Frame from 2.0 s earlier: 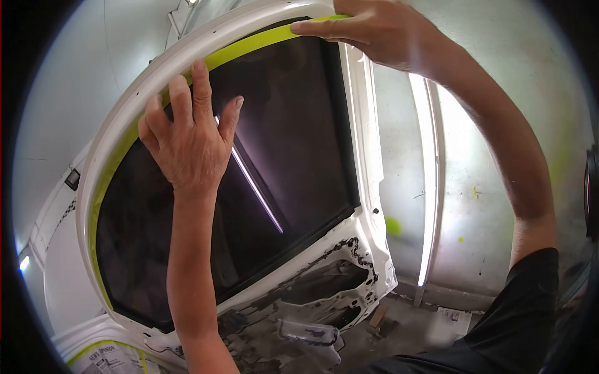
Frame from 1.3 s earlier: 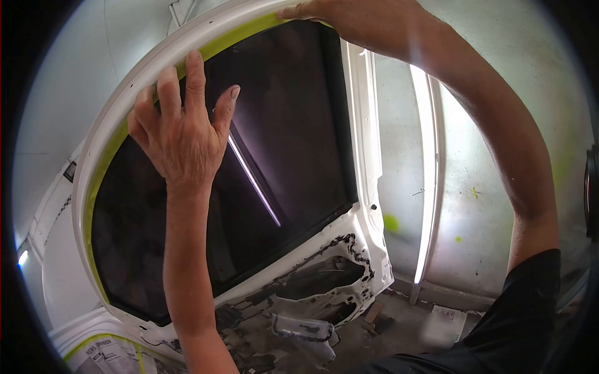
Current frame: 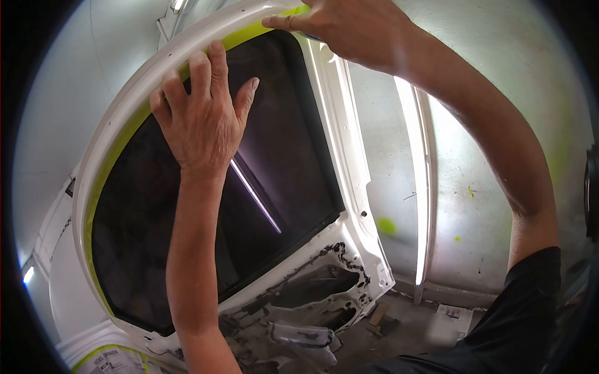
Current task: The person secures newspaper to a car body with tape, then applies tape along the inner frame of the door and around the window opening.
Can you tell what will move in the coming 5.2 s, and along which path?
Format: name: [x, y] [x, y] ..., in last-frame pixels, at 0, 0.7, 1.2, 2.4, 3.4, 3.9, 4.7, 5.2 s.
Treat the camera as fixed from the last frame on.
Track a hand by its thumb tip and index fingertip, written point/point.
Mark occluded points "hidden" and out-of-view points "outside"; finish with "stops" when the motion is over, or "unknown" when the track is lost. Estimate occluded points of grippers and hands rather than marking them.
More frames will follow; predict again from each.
roll of lime-green masking tape with blue core: [311, 30] [312, 34] [321, 42] hidden hidden hidden hidden hidden
left hand: [250, 83]/[217, 46] [258, 75]/[234, 40] [254, 69]/[239, 37] [266, 67]/[249, 30] [260, 67]/[248, 31] [254, 70]/[241, 32] stops
right hand: [315, 18]/[282, 15] [296, 23]/[284, 23] [312, 19]/[291, 26] [305, 62]/[300, 53] [310, 41]/[280, 30] [307, 46]/[284, 30] [311, 61]/[279, 37] [310, 30]/[300, 26]

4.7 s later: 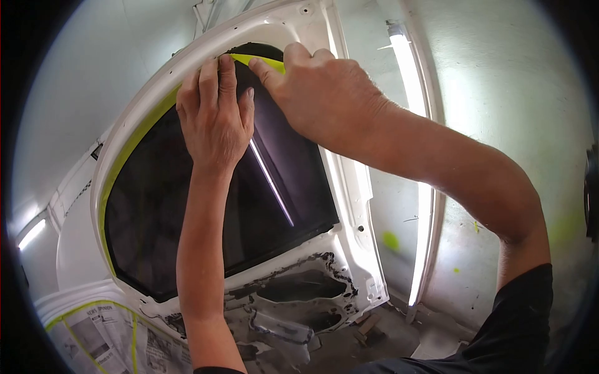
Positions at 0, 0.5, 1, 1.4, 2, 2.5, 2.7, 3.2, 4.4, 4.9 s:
roll of lime-green masking tape with blue core: hidden hidden [295, 54] [297, 63] [315, 63] [302, 54] [297, 51] [313, 67] [316, 73] [340, 83]
left hand: [246, 91]/[229, 57] [242, 89]/[228, 57] [246, 84]/[240, 48] [241, 84]/[243, 47] [235, 88]/[232, 55] [227, 92]/[217, 60] [230, 91]/[224, 57] [225, 86]/[238, 49] [235, 81]/[260, 46] [233, 80]/[259, 47]
right hand: [290, 85]/[261, 60] [289, 53]/[286, 47] [293, 43]/[289, 39] [293, 49]/[296, 54] [294, 50]/[274, 40] [302, 50]/[284, 34] [289, 39]/[282, 31] [301, 46]/[290, 52] [300, 58]/[283, 25] [329, 62]/[310, 59]

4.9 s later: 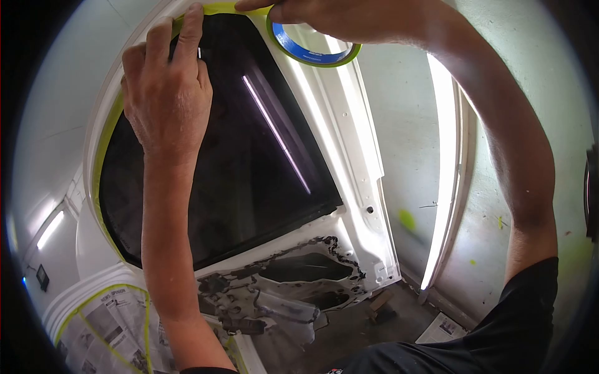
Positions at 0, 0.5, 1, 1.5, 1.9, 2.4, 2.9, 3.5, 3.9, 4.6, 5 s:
roll of lime-green masking tape with blue core: [314, 34] [312, 41] [306, 46] [301, 54] [294, 47] [283, 36] [291, 27] [306, 47] [307, 48] [301, 60] [290, 70]
left hand: [182, 57]/[201, 11] [185, 58]/[198, 11] [213, 19]/[190, 4] [210, 27]/[208, 8] [192, 35]/[210, 5] [192, 47]/[220, 7] [189, 44]/[196, 11] [187, 47]/[208, 8] [193, 49]/[220, 7] [189, 47]/[223, 5] [191, 47]/[224, 5]
right hand: [285, 6]/[268, 9] [301, 5]/[261, 12] [301, 11]/[266, 25] [294, 19]/[290, 33] [282, 42]/[282, 46] [297, 21]/[301, 28] [303, 7]/[319, 20] [301, 24]/[315, 13] [298, 26]/[309, 15] [304, 46]/[321, 42] [272, 25]/[267, 35]

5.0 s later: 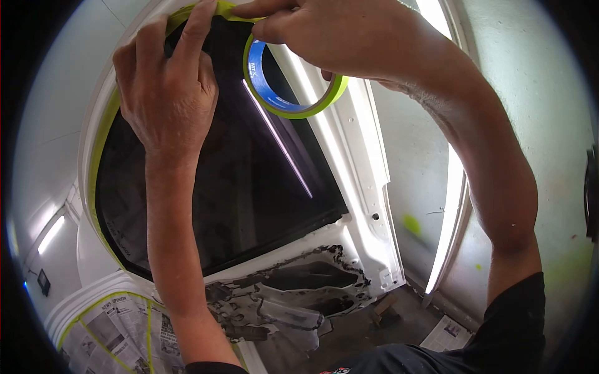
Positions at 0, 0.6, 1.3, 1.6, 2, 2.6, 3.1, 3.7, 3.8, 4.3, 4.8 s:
roll of lime-green masking tape with blue core: [295, 72] [281, 79] hidden hidden hidden hidden hidden hidden hidden hidden hidden
left hand: [186, 48]/[222, 2] [193, 42]/[237, 2] [181, 44]/[236, 11] [183, 45]/[238, 10] [189, 42]/[245, 8] [186, 46]/[254, 22] [186, 47]/[243, 17] [183, 49]/[243, 18] [184, 50]/[250, 21] [186, 46]/[248, 20] [185, 55]/[253, 28]
right hand: [275, 21]/[269, 33] [269, 31]/[248, 22] [297, 112]/[290, 67] [327, 87]/[302, 69] [320, 85]/[293, 65] [313, 99]/[298, 79] [319, 89]/[295, 74] [319, 101]/[307, 98] [315, 105]/[312, 111] [312, 111]/[302, 107] [309, 103]/[305, 107]

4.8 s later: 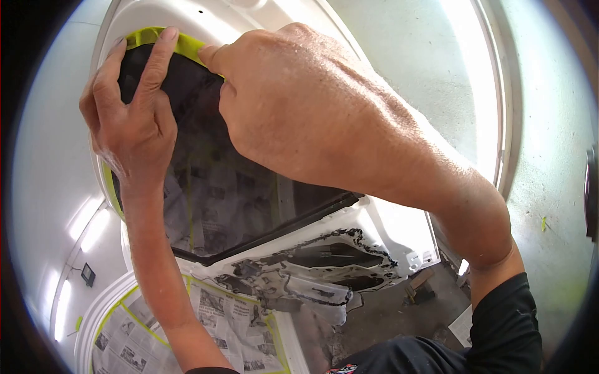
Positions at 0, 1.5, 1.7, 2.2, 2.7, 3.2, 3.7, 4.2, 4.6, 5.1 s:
roll of lime-green masking tape with blue core: hidden hidden hidden [227, 96] [251, 126] [248, 127] [246, 128] [254, 124] [249, 130] [304, 171]
left hand: [136, 88]/[178, 41] [147, 82]/[177, 39] [155, 88]/[199, 43] [116, 78]/[118, 48] [117, 94]/[101, 63] [114, 103]/[108, 63] [130, 118]/[111, 86] [177, 79]/[143, 51] [177, 74]/[183, 51] [165, 76]/[194, 45]
right hand: [251, 104]/[255, 106] [247, 103]/[250, 102] [246, 109]/[252, 108] [252, 101]/[246, 96] [239, 94]/[222, 72] [227, 85]/[209, 57] [221, 85]/[201, 47] [225, 93]/[213, 57] [229, 100]/[210, 72] [298, 204]/[277, 148]

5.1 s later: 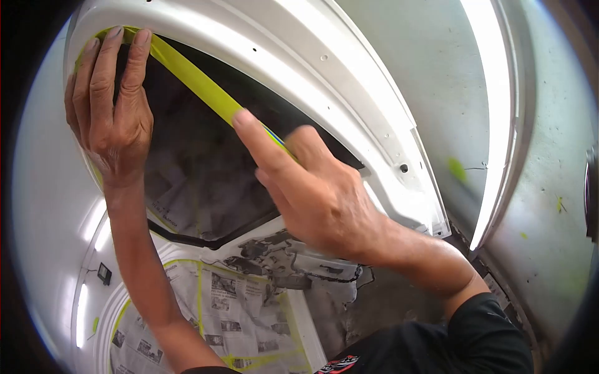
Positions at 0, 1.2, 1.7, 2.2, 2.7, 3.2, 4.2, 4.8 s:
roll of lime-green masking tape with blue core: [280, 145] hidden hidden hidden hidden [294, 142] [348, 183] [377, 208]
left hand: [128, 71]/[148, 33] [142, 77]/[164, 43] [153, 79]/[175, 45] [176, 83]/[195, 50] [176, 90]/[212, 63] [139, 65]/[152, 33] [236, 101]/[248, 82] [225, 103]/[240, 81]
right hand: [280, 183]/[241, 123] [310, 146]/[285, 102] [312, 146]/[287, 101] [313, 144]/[287, 100] [312, 146]/[284, 101] [302, 139]/[277, 96] [346, 214]/[329, 170] [377, 222]/[358, 197]

